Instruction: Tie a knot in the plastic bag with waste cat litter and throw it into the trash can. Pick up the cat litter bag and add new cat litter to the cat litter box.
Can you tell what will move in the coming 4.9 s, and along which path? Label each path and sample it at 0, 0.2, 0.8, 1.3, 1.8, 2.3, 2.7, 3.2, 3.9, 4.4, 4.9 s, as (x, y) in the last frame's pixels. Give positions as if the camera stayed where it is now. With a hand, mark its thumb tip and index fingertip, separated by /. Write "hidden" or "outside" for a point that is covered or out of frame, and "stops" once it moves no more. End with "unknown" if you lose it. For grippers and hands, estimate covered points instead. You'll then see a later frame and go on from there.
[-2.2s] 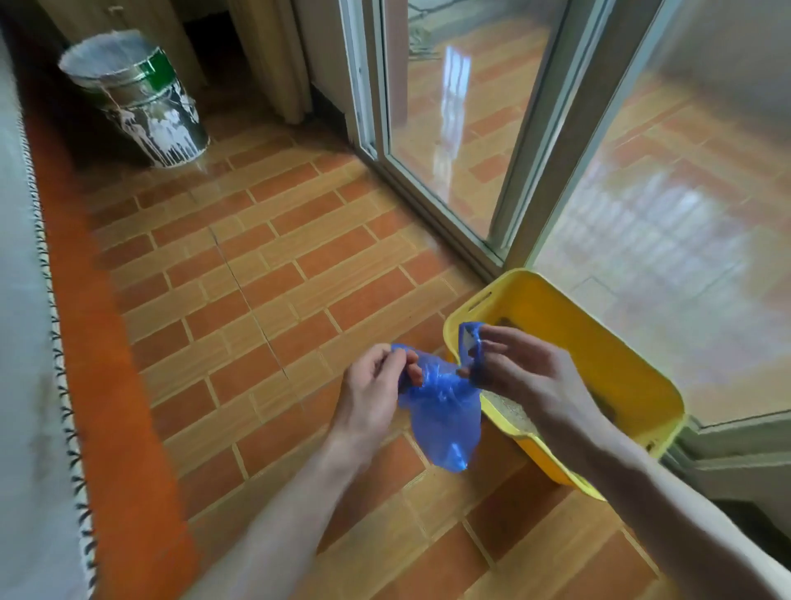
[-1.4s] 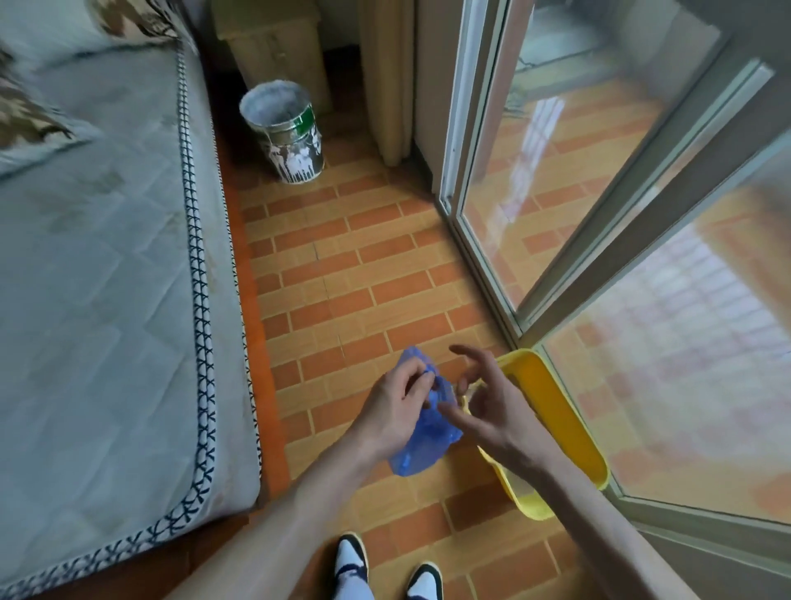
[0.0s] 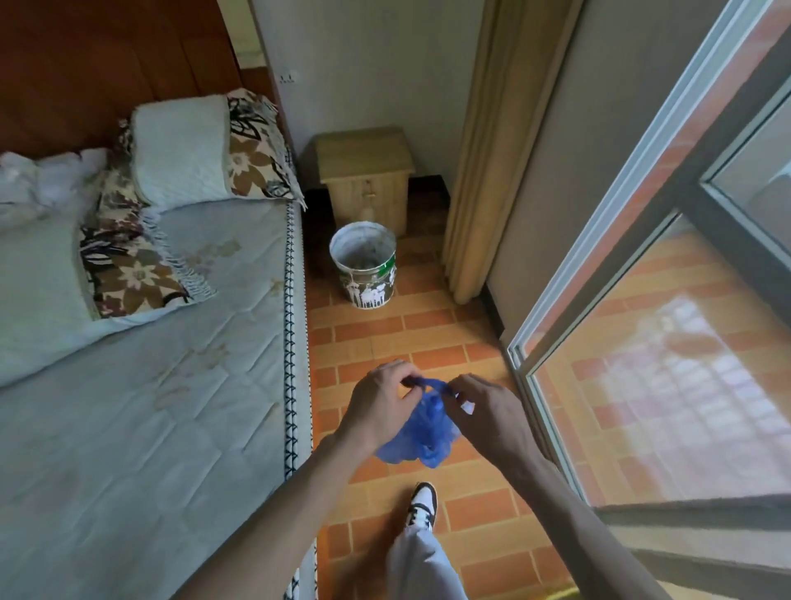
blue plastic waste bag: (424, 428) (419, 364) (391, 236) (367, 181) (356, 168) (356, 202) (358, 232) (362, 244) stops
left hand: (419, 386)/(421, 388) (415, 332)/(415, 331) (387, 212)/(387, 214) (364, 166)/(365, 163) (354, 161)/(354, 159) (352, 199)/(352, 200) (354, 231)/(354, 233) (352, 236)/(353, 236) (345, 142)/(340, 138) (371, 83)/(370, 75) (440, 90)/(452, 81)
right hand: (449, 395)/(452, 402) (438, 336)/(442, 342) (404, 217)/(407, 216) (376, 163)/(378, 166) (362, 158)/(363, 161) (359, 201)/(362, 204) (359, 231)/(362, 232) (363, 240)/(361, 239) (360, 155)/(368, 142) (384, 81)/(406, 79) (455, 96)/(488, 100)

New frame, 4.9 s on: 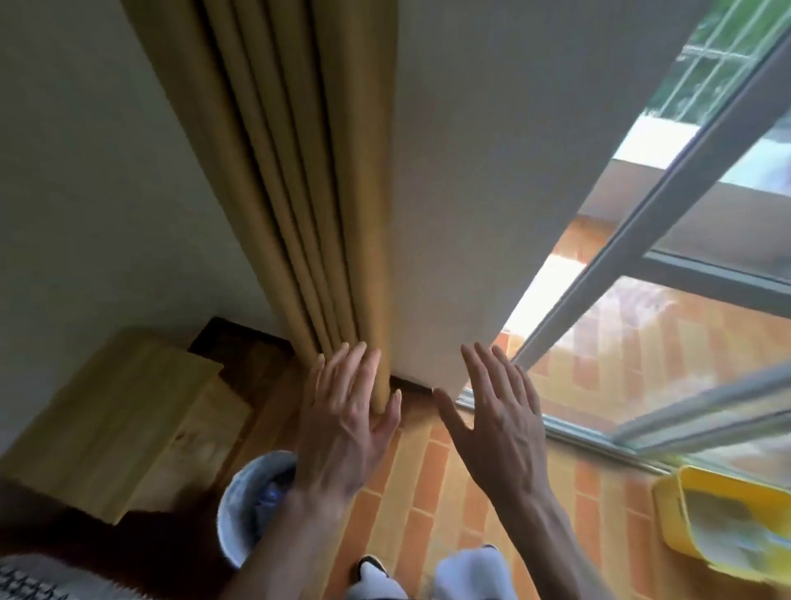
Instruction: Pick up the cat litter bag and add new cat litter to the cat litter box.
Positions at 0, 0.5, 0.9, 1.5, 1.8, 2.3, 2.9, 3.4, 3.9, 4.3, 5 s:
left hand: (394, 391)/(374, 353) (669, 447)/(652, 393) outside outside outside outside outside outside outside outside outside
right hand: (442, 390)/(470, 350) (777, 508)/outside outside outside outside outside outside outside outside outside outside

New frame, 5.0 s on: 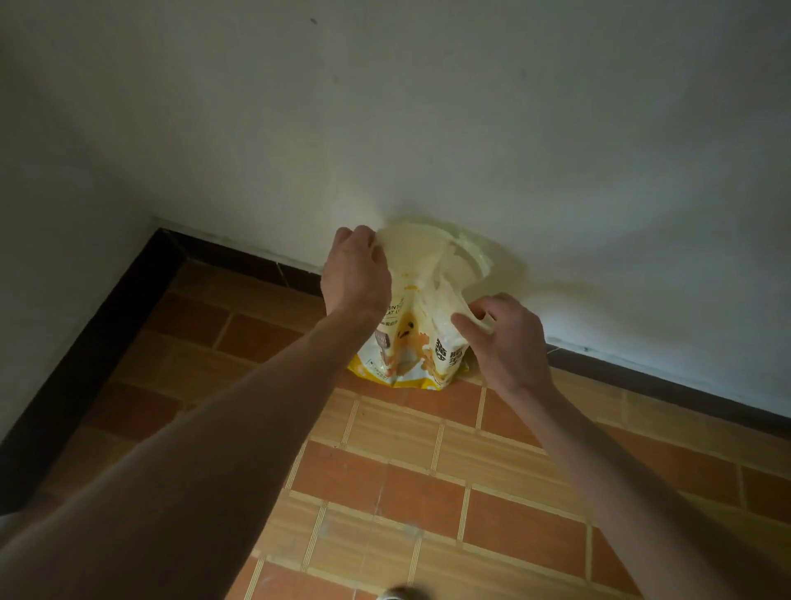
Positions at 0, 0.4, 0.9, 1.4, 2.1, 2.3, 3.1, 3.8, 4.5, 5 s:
cream and yellow cat litter bag: (418, 312) (417, 337) (331, 433) (234, 554) outside outside outside outside outside outside
left hand: (372, 243)/(372, 244) (339, 330)/(335, 340) (155, 544)/(147, 570) outside unknown
right hand: (455, 316)/(462, 319) (465, 348)/(470, 350) (342, 458)/(364, 469) outside outside outside unknown

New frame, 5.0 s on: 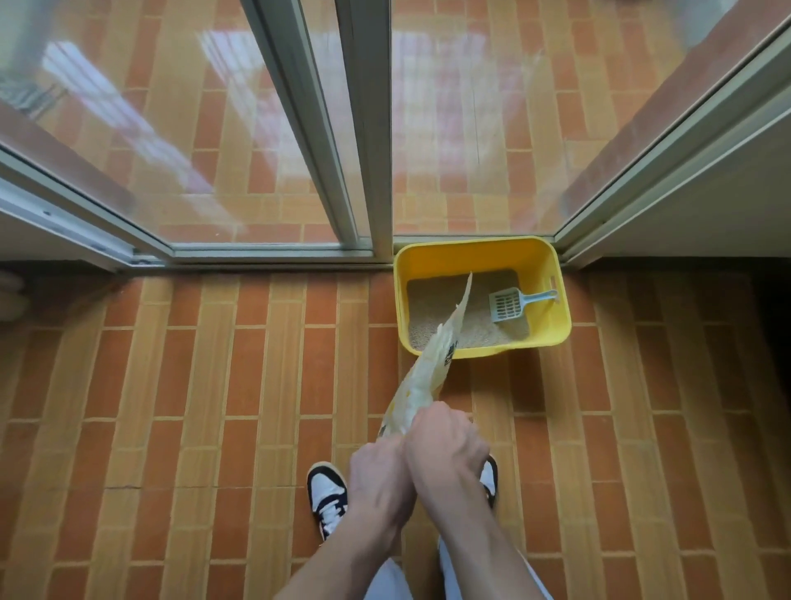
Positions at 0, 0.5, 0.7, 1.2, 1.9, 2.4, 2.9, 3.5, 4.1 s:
cream and yellow cat litter bag: (425, 369) (400, 371) (397, 379) (433, 384) (403, 389) (384, 386) (366, 367) (337, 351) (343, 336)

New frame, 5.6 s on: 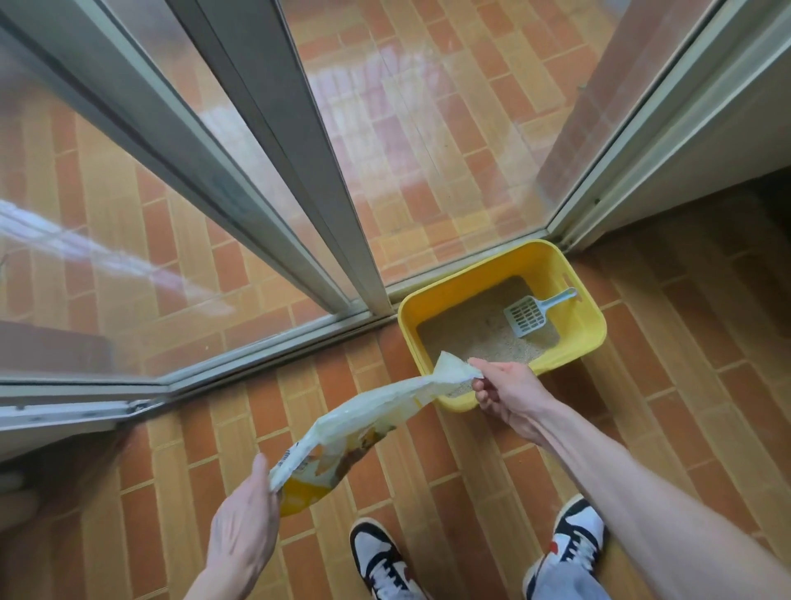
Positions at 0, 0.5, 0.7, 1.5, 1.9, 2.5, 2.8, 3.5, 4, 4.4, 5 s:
cream and yellow cat litter bag: (365, 423) (373, 427) (370, 426) (367, 418) (374, 410) (392, 403) (395, 400) (413, 378) (422, 376) (423, 377) (432, 383)
left hand: (265, 485)/(264, 479) (278, 483)/(274, 479) (283, 479)/(275, 473) (259, 476)/(253, 474) (287, 448)/(252, 437) (298, 435)/(259, 423) (293, 429)/(262, 409) (312, 402)/(287, 381) (303, 407)/(303, 403) (314, 420)/(332, 418) (326, 428)/(340, 420)
right hand: (469, 362)/(462, 377) (478, 388)/(476, 388) (477, 379)/(478, 394) (473, 358)/(476, 380) (490, 358)/(496, 380) (508, 384)/(509, 396) (510, 388)/(512, 400) (533, 357)/(533, 371) (536, 331)/(531, 350) (542, 320)/(534, 330) (549, 326)/(541, 334)

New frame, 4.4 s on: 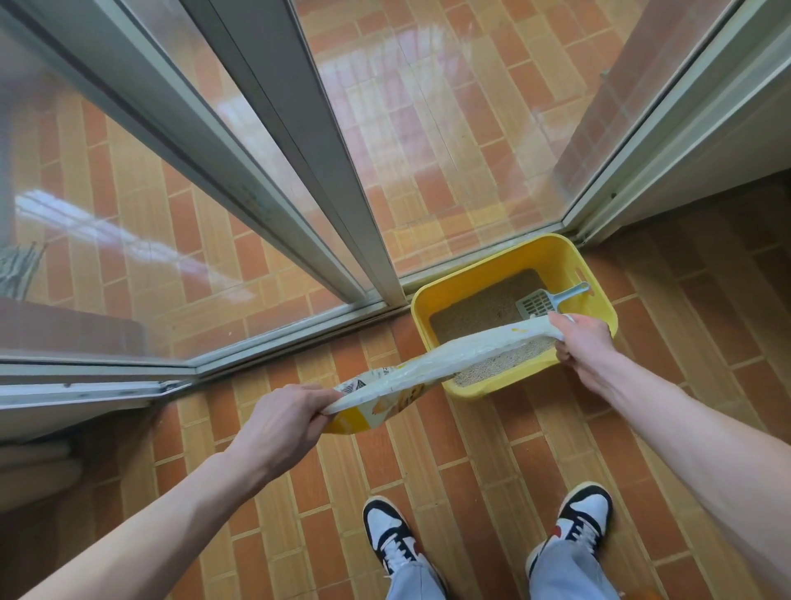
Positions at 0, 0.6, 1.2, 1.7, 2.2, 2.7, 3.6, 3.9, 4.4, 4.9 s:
cream and yellow cat litter bag: (433, 367) (441, 373) (433, 372) (432, 367) (438, 371) (451, 368) (456, 369) (458, 351) (461, 358) (451, 381)
left hand: (332, 404)/(348, 403) (342, 412)/(355, 405) (331, 398)/(340, 386) (320, 402)/(328, 389) (334, 405)/(343, 390) (352, 403)/(363, 386) (341, 431)/(354, 415) (347, 416)/(360, 400) (354, 408)/(366, 392) (341, 432)/(355, 416)
right hand: (549, 316)/(542, 325) (556, 321)/(549, 329) (547, 347)/(548, 353) (544, 333)/(544, 346) (548, 338)/(567, 338) (556, 344)/(569, 348) (560, 301)/(563, 303) (564, 289)/(564, 302) (571, 303)/(577, 310) (559, 328)/(575, 318)

